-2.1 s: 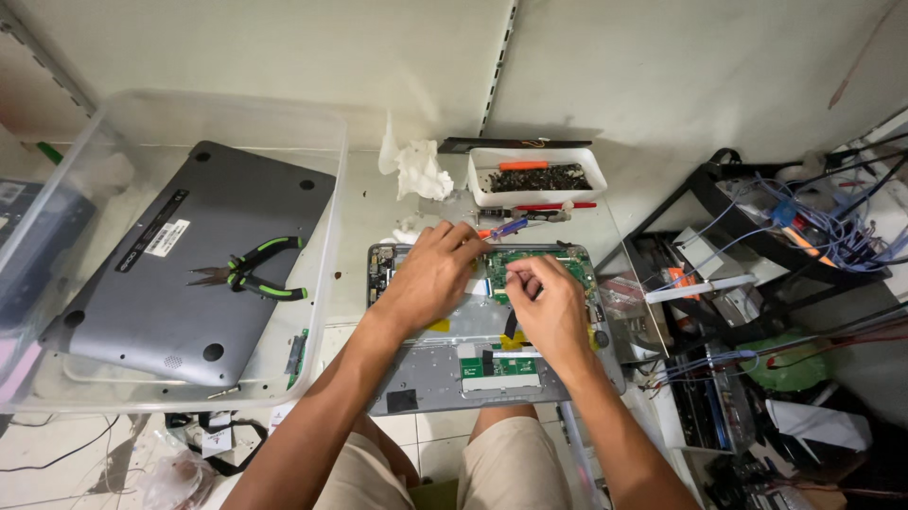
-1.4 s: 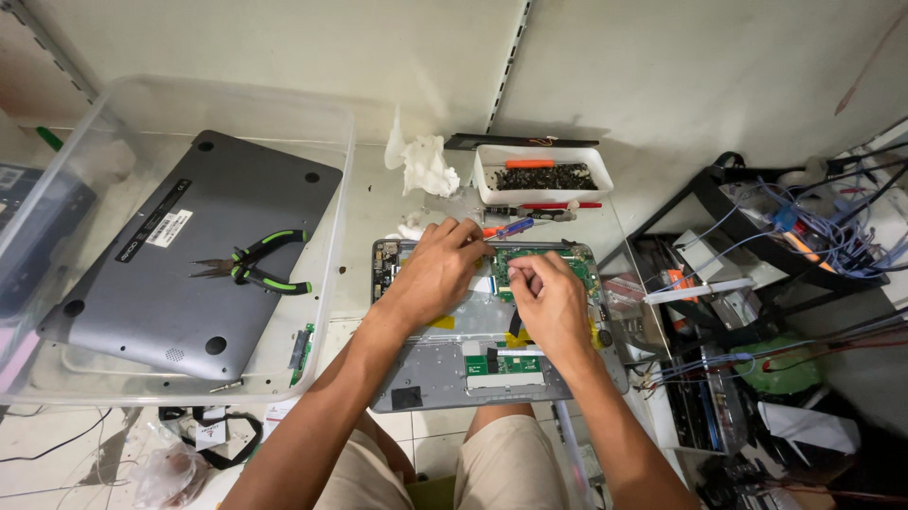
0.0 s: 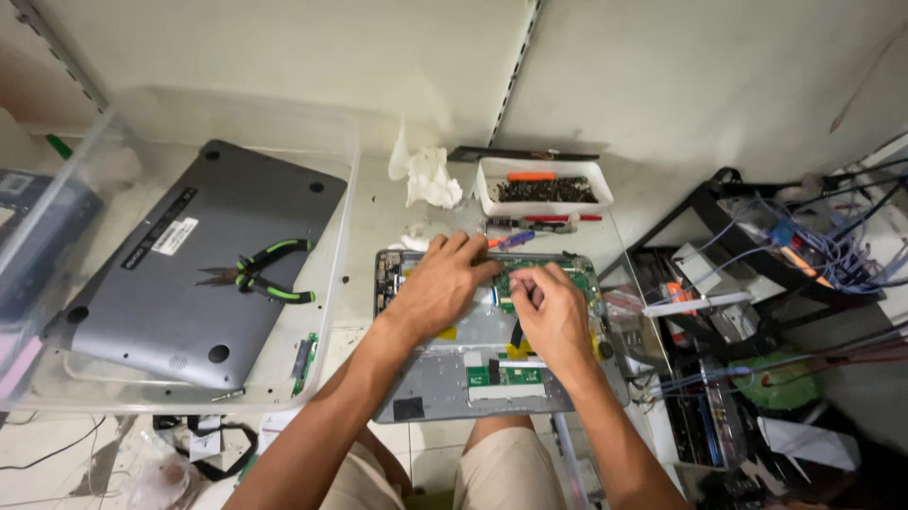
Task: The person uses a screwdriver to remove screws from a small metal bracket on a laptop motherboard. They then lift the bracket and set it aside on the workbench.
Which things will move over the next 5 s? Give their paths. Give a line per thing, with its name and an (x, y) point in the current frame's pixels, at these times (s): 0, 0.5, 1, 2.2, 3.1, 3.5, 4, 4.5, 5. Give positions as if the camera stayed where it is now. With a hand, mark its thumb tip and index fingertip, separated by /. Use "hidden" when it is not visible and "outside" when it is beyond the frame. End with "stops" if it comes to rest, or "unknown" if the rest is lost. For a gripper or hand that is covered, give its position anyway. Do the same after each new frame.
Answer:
blue-handled long screwdriver: (512, 241) (512, 241) (512, 241) (512, 241) (512, 241) (512, 241) (514, 238) (518, 222) (570, 288)
left hand: (478, 280)/(490, 278) (476, 277)/(497, 273) (472, 275)/(497, 274) (495, 259)/(484, 235) (490, 251)/(492, 235) (493, 246)/(493, 235) (487, 241)/(475, 239) (494, 230)/(494, 224) (541, 275)/(544, 273)
right hand: (515, 288)/(513, 278) (514, 286)/(514, 278) (518, 286)/(514, 276) (522, 285)/(511, 277) (519, 288)/(513, 281) (523, 283)/(513, 276) (523, 291)/(505, 276) (522, 291)/(508, 275) (563, 291)/(560, 281)

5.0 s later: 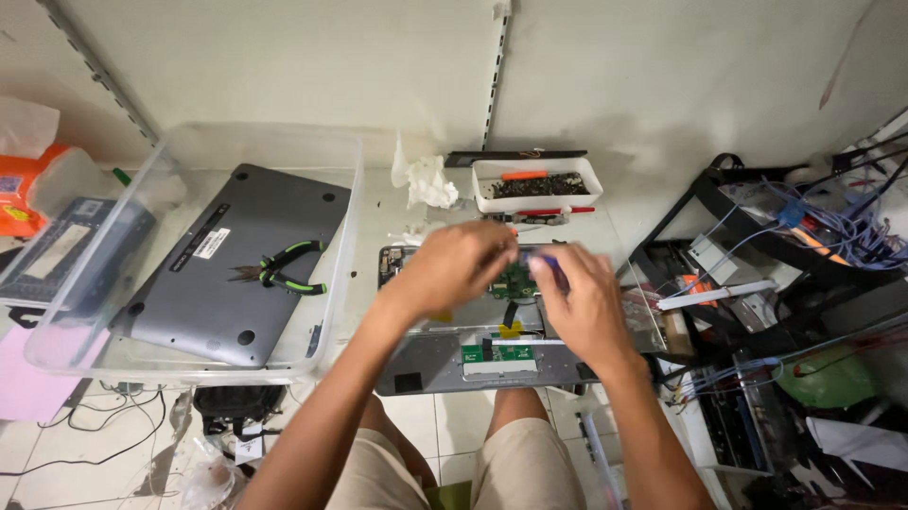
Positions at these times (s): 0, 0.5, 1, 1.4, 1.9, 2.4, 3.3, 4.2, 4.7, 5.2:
blue-handled long screwdriver: (539, 262) (539, 298) (533, 302) (536, 301) (539, 303) (540, 306) (553, 407) (662, 378) (652, 318) (649, 313)
left hand: (510, 251)/(516, 251) (469, 303)/(472, 285) (462, 303)/(470, 290) (464, 306)/(470, 293) (463, 304)/(472, 298) (463, 304)/(469, 304) (411, 370)/(418, 367) (526, 303)/(537, 299) (557, 321)/(563, 297) (555, 320)/(561, 297)
right hand: (530, 264)/(532, 257) (540, 310)/(541, 291) (548, 308)/(541, 297) (545, 310)/(546, 294) (550, 310)/(550, 296) (551, 310)/(548, 300) (585, 415)/(571, 406) (688, 390)/(688, 379) (680, 313)/(672, 312) (681, 308)/(676, 306)

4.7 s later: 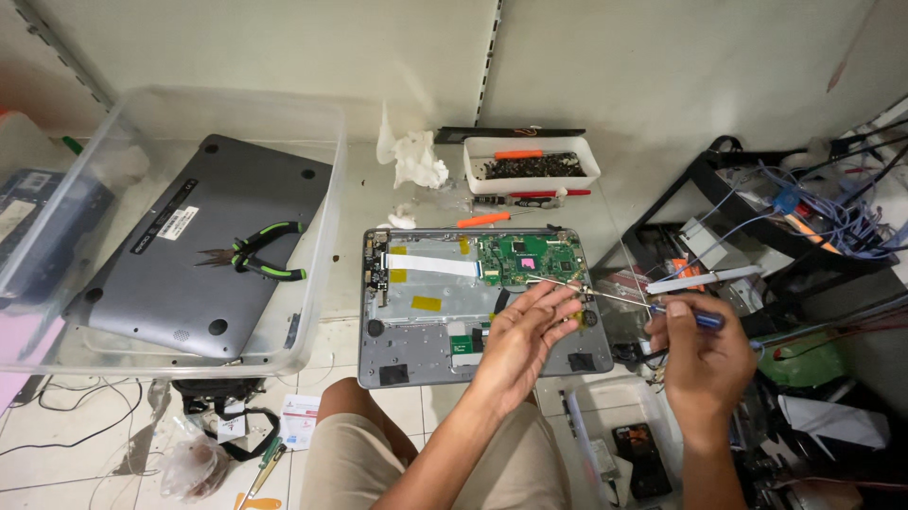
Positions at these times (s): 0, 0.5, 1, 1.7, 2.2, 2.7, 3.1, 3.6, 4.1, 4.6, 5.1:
blue-handled long screwdriver: (648, 306) (645, 300) (644, 297) (586, 225) (558, 207) (572, 198) (563, 199) (563, 210) (564, 203) (569, 251) (521, 292)
left hand: (550, 308)/(557, 282) (548, 307)/(555, 282) (549, 307)/(554, 283) (522, 313)/(537, 286) (504, 311)/(501, 278) (503, 314)/(502, 279) (503, 314)/(502, 282) (505, 316)/(503, 279) (505, 314)/(504, 282) (477, 297)/(464, 252) (446, 307)/(447, 300)
right hand: (680, 302)/(670, 300) (681, 297)/(676, 294) (676, 291)/(668, 292) (597, 217)/(595, 219) (549, 213)/(566, 187) (567, 209)/(584, 201) (553, 210)/(573, 204) (541, 205)/(610, 200) (546, 225)/(572, 204) (567, 260)/(567, 257) (524, 277)/(515, 273)

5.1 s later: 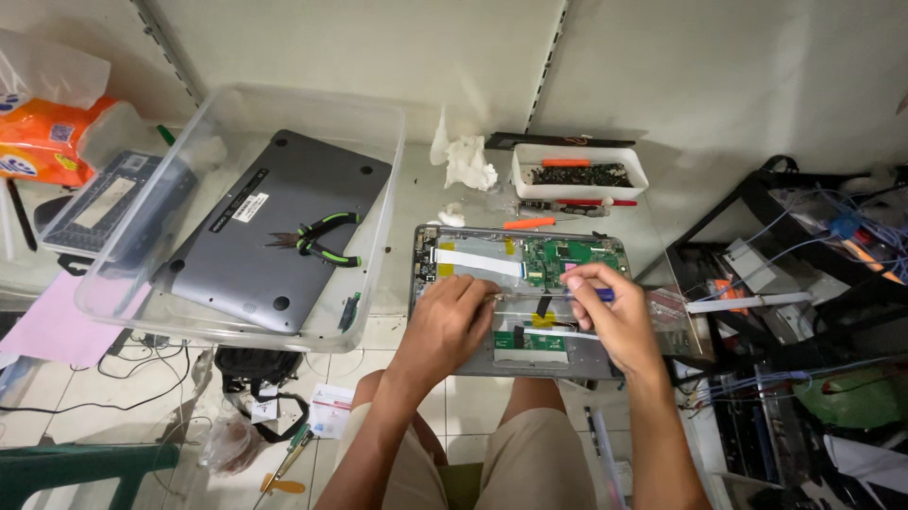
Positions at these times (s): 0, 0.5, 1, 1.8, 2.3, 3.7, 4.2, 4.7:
blue-handled long screwdriver: (567, 295) (569, 296) (566, 295) (556, 299) (554, 296) (566, 296) (570, 296) (591, 320)
left hand: (495, 303)/(497, 296) (495, 305)/(498, 296) (493, 306)/(496, 294) (491, 300)/(485, 294) (486, 298)/(489, 293) (497, 303)/(495, 296) (485, 291)/(486, 286) (451, 266)/(462, 269)
right hand: (572, 280)/(563, 276) (573, 276)/(563, 283) (568, 285)/(562, 283) (559, 292)/(549, 286) (567, 292)/(554, 287) (569, 285)/(561, 286) (578, 282)/(566, 289) (618, 313)/(600, 318)

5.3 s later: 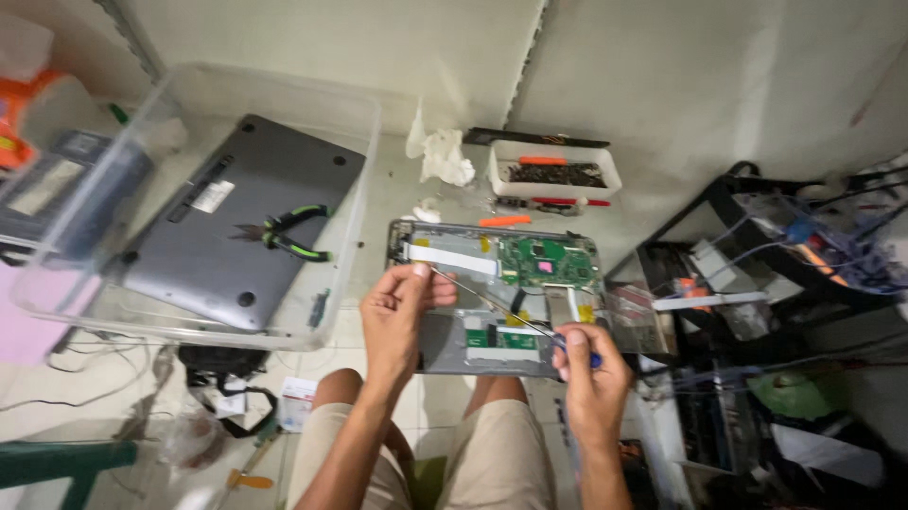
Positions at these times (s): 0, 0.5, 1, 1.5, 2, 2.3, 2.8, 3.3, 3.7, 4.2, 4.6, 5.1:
blue-handled long screwdriver: (550, 337) (545, 338) (553, 353) (565, 353) (564, 353) (565, 355) (565, 354) (556, 355) (555, 346) (526, 329) stops
left hand: (423, 270)/(433, 272) (427, 267)/(436, 273) (433, 274)/(446, 272) (437, 280)/(446, 284) (438, 282)/(450, 275) (441, 284)/(449, 278) (442, 285)/(447, 280) (441, 281)/(445, 281) (432, 277)/(437, 275) (468, 305)/(465, 299) (467, 302)/(463, 294) (462, 297)/(461, 293)
right hand: (576, 333)/(558, 334) (559, 350)/(557, 340) (557, 364)/(560, 356) (571, 363)/(581, 357) (573, 364)/(582, 359) (575, 365)/(583, 360) (578, 365)/(580, 355) (565, 370)/(571, 357) (567, 357)/(565, 350) (542, 333)/(532, 333) (530, 340)/(534, 330) (528, 345)/(528, 331)

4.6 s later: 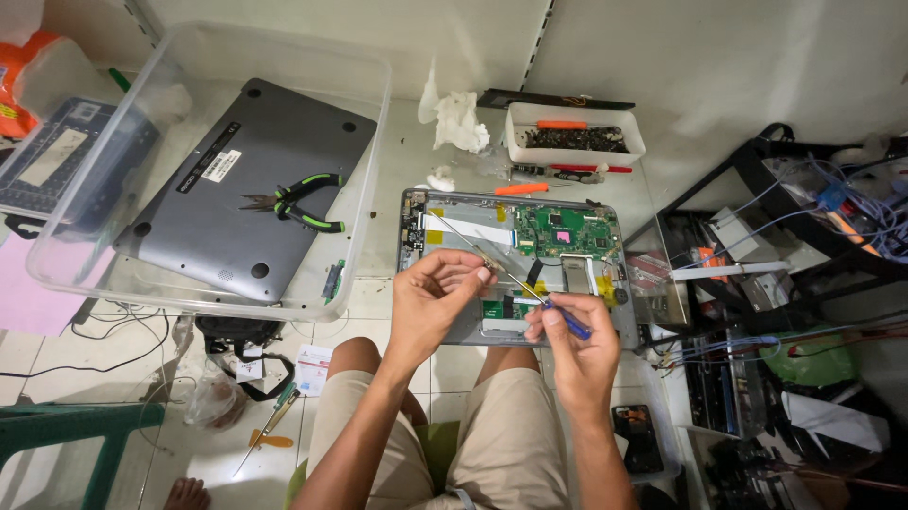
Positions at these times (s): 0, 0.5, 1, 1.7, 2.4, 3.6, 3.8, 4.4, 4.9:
blue-handled long screwdriver: (543, 302) (539, 306) (542, 306) (549, 312) (557, 325) (548, 348) (550, 348) (591, 345) (613, 336)
left hand: (486, 275)/(481, 266) (479, 269)/(479, 264) (479, 267)/(481, 265) (490, 278)/(495, 273) (507, 283)/(509, 282) (449, 241)/(460, 258) (443, 238)/(460, 251) (473, 246)/(479, 258) (485, 253)/(491, 262)
right hand: (550, 313)/(554, 302) (547, 317)/(547, 303) (557, 309)/(544, 301) (559, 324)/(555, 312) (570, 332)/(561, 327) (563, 358)/(555, 348) (566, 359)/(557, 348) (586, 358)/(607, 346) (580, 325)/(587, 310)

